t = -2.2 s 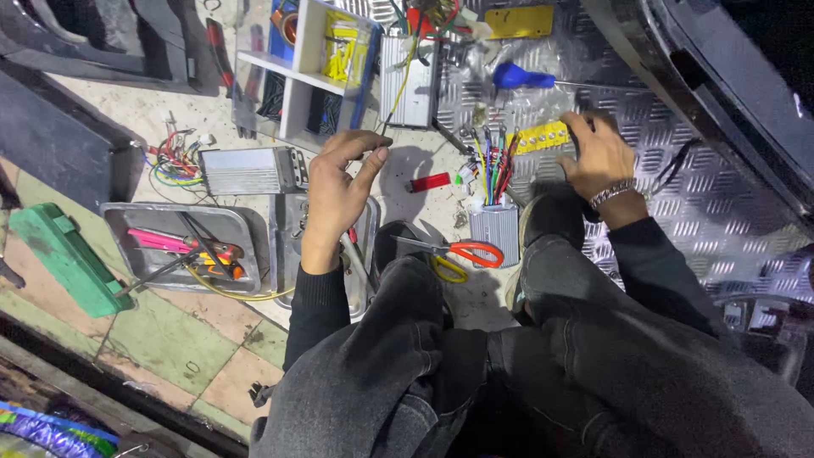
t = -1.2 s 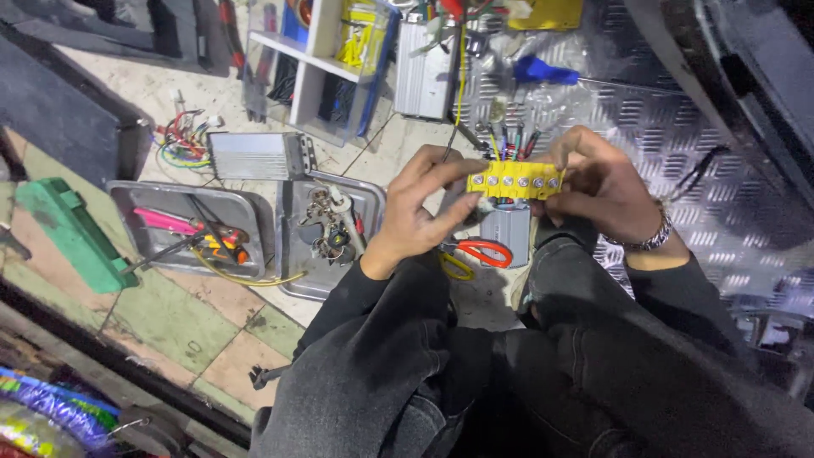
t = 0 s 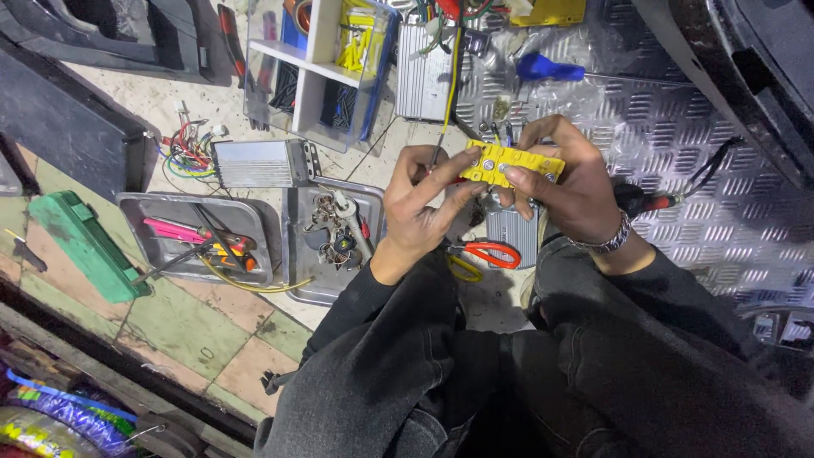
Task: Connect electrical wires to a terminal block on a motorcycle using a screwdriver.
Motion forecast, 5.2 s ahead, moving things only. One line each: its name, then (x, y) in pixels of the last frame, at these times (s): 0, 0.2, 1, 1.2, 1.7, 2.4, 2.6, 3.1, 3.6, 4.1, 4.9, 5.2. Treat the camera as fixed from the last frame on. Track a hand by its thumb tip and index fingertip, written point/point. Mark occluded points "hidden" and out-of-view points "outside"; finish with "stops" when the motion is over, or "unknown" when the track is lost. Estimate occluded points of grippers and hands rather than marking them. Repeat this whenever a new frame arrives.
yellow terminal block: (511, 165) (512, 165) (523, 149) (538, 133) (532, 147) (461, 117) (473, 116) (543, 134) (508, 155) (513, 150) (460, 86) (458, 88)
yellow wire with red tip: (449, 102) (446, 99) (417, 88) (432, 87) (434, 88) (455, 72) (455, 72) (456, 88) (454, 68) (453, 70) (415, 54) (413, 55)
left hand: (480, 182)/(472, 156) (479, 186)/(461, 156) (438, 146)/(428, 136) (454, 153)/(446, 140) (462, 169)/(458, 155) (393, 163)/(409, 142) (454, 187)/(447, 178) (446, 180)/(445, 189) (456, 144)/(463, 148) (468, 157)/(465, 165) (421, 118)/(424, 133) (420, 116)/(423, 131)
right hand: (518, 169)/(525, 144) (518, 171)/(524, 146) (520, 153)/(532, 129) (535, 133)/(556, 106) (535, 156)/(535, 125) (473, 122)/(468, 95) (479, 129)/(475, 94) (540, 143)/(553, 127) (506, 167)/(514, 140) (507, 178)/(516, 140) (551, 179)/(550, 170) (531, 192)/(531, 184)

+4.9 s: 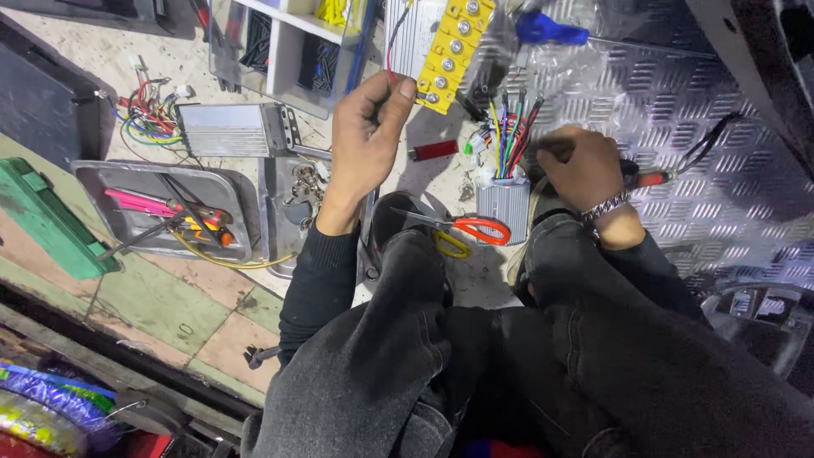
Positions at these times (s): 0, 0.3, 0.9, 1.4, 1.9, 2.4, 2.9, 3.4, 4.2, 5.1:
yellow terminal block: (453, 53) (451, 56) (444, 55) (443, 56) (443, 58) (444, 60) (446, 61) (471, 80) (487, 73) (508, 97)
yellow wire with red tip: (402, 15) (400, 17) (393, 20) (387, 28) (387, 27) (389, 29) (391, 32) (416, 41) (411, 33) (445, 39)
silver motor controller with colored wires: (502, 209) (502, 209) (503, 206) (508, 204) (507, 204) (507, 205) (506, 206) (495, 218) (476, 183) (480, 180)
left hand: (410, 89)/(413, 107) (408, 88)/(412, 105) (405, 90)/(413, 89) (404, 88)/(413, 92) (403, 90)/(413, 82) (405, 91)/(413, 99) (408, 93)/(416, 96) (427, 113)/(422, 129) (434, 110)/(434, 127) (454, 126)/(448, 145)
right hand: (544, 157)/(543, 148) (522, 171)/(523, 162) (546, 139)/(564, 138) (561, 141)/(569, 131) (559, 141)/(567, 129) (553, 145)/(571, 127) (537, 131)/(540, 124) (519, 191)/(512, 181) (480, 165)/(473, 168) (491, 155)/(497, 158)

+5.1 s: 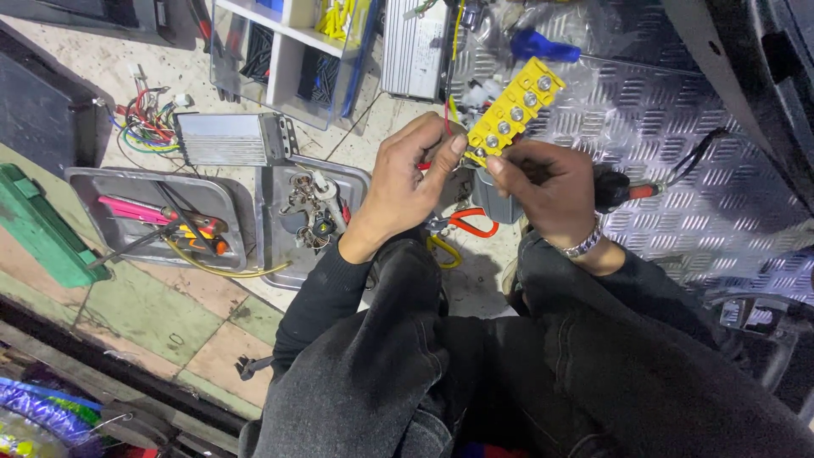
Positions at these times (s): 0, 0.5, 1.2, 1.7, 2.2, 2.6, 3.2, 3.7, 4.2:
yellow terminal block: (514, 111) (518, 108) (507, 107) (504, 106) (503, 107) (497, 113) (502, 105) stops
yellow wire with red tip: (454, 53) (448, 34) (441, 39) stops
silver motor controller with colored wires: (497, 200) (496, 192) (492, 204) (484, 206) stops
left hand: (462, 138)/(455, 156) (422, 134)/(413, 128) (469, 169)/(479, 151) (472, 170)/(487, 156) (474, 158)/(483, 144) (474, 164)/(462, 158) (475, 171)/(490, 151) (481, 164)/(475, 141) (479, 158)/(472, 139)
right hand: (495, 166)/(501, 169) (495, 153)/(507, 143) (485, 163)/(510, 117) (480, 163)/(511, 119) (493, 152)/(504, 113) (493, 157)/(500, 123) (495, 153)/(503, 121) stops

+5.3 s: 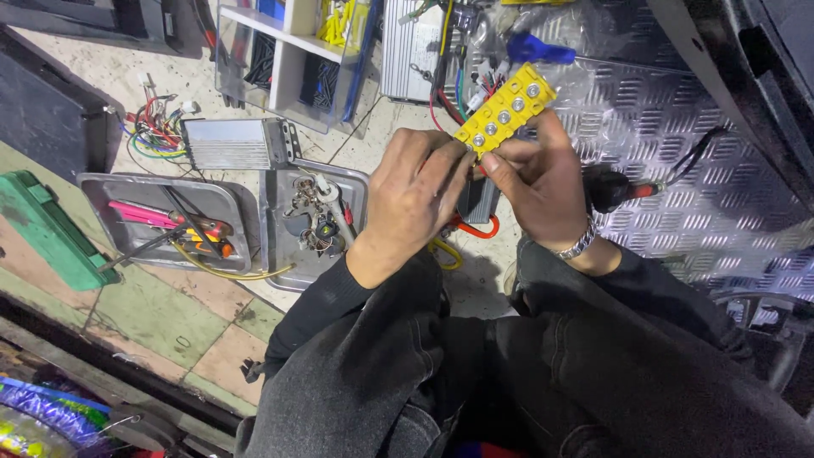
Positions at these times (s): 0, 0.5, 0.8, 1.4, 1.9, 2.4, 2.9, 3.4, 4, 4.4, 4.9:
yellow terminal block: (504, 112) (502, 120) (506, 125) (495, 145) (483, 174) (488, 187) (478, 178) (489, 159) (479, 168) (517, 216) (526, 248)
yellow wire with red tip: (443, 48) (447, 44) (446, 51) (451, 61) (446, 81) (445, 81) (441, 65) (440, 50) (433, 63) (466, 89) (482, 102)
silver motor controller with colored wires: (477, 201) (476, 200) (476, 200) (474, 190) (475, 149) (478, 146) (481, 149) (482, 141) (454, 140) (469, 180) (446, 192)
left hand: (473, 155)/(466, 147) (463, 151)/(466, 147) (449, 148)/(432, 124) (432, 128)/(432, 112) (475, 102)/(468, 101) (472, 108)/(469, 108) (492, 115)/(486, 109) (461, 136)/(462, 99) (452, 185)/(447, 161) (472, 226)/(470, 198) (486, 249)/(488, 228)
right hand: (485, 154)/(504, 120) (479, 157)/(504, 130) (483, 165)/(510, 109) (485, 173)/(506, 164) (473, 187)/(481, 166) (478, 194)/(487, 178) (466, 205)/(471, 173) (482, 192)/(485, 168) (489, 173)/(493, 145) (438, 160)/(428, 146) (437, 207)/(419, 214)

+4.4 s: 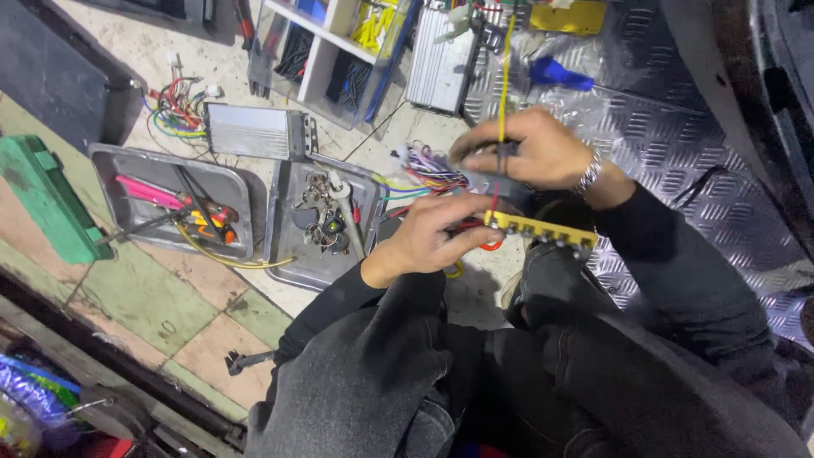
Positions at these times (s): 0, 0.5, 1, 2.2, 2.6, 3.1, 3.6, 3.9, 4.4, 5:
yellow terminal block: (541, 230) (550, 263) (554, 240) (478, 111) (492, 119) (505, 124) (515, 135) (521, 139) (547, 126) (730, 71)
yellow wire with red tip: (504, 102) (520, 116) (523, 101) (458, 53) (467, 53) (474, 48) (486, 47) (490, 45) (504, 23) outside
silver motor controller with colored wires: (496, 191) (470, 201) hidden (501, 200) (500, 207) (499, 210) (500, 204) (503, 203) (512, 192) (646, 215)
left hand: (495, 237)/(495, 208) (508, 260)/(513, 239) (507, 241)/(517, 211) (437, 137)/(448, 107) (453, 141)/(459, 105) (465, 154)/(468, 118) (469, 159)/(452, 115) (478, 151)/(458, 100) (501, 142)/(508, 130) (654, 142)/(681, 112)
right hand: (467, 169)/(457, 153) (457, 215)/(438, 219) (465, 152)/(475, 140) (517, 155)/(517, 153) (513, 174)/(513, 161) (502, 175)/(498, 166) (523, 157)/(533, 179) (515, 158)/(525, 192) (530, 150)/(539, 178) (671, 146)/(643, 159)

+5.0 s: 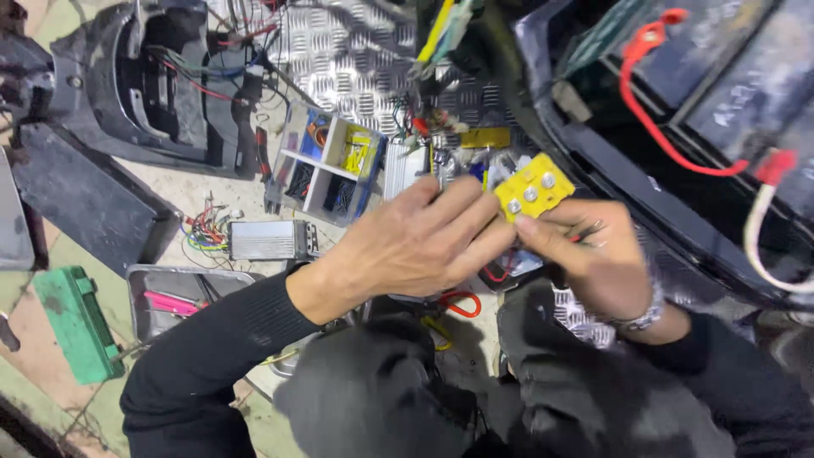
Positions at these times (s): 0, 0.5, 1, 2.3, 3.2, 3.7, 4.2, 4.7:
yellow terminal block: (528, 191) outside outside outside outside outside outside outside
yellow wire with red tip: (455, 151) (497, 117) (516, 92) hidden hidden hidden hidden hidden
silver motor controller with colored wires: (511, 267) (729, 206) outside outside stops
left hand: (489, 225)/(496, 211) (597, 243)/(589, 99) (749, 115)/(742, 113) (624, 16)/(591, 4) (567, 48)/(549, 68) (548, 20)/(536, 32) (550, 10)/(539, 26) (564, 22)/(548, 15)
right hand: (525, 230)/(516, 239) outside outside outside/(640, 43) (677, 17)/outside (654, 30)/(653, 19) outside/(634, 19) (614, 20)/(616, 27)

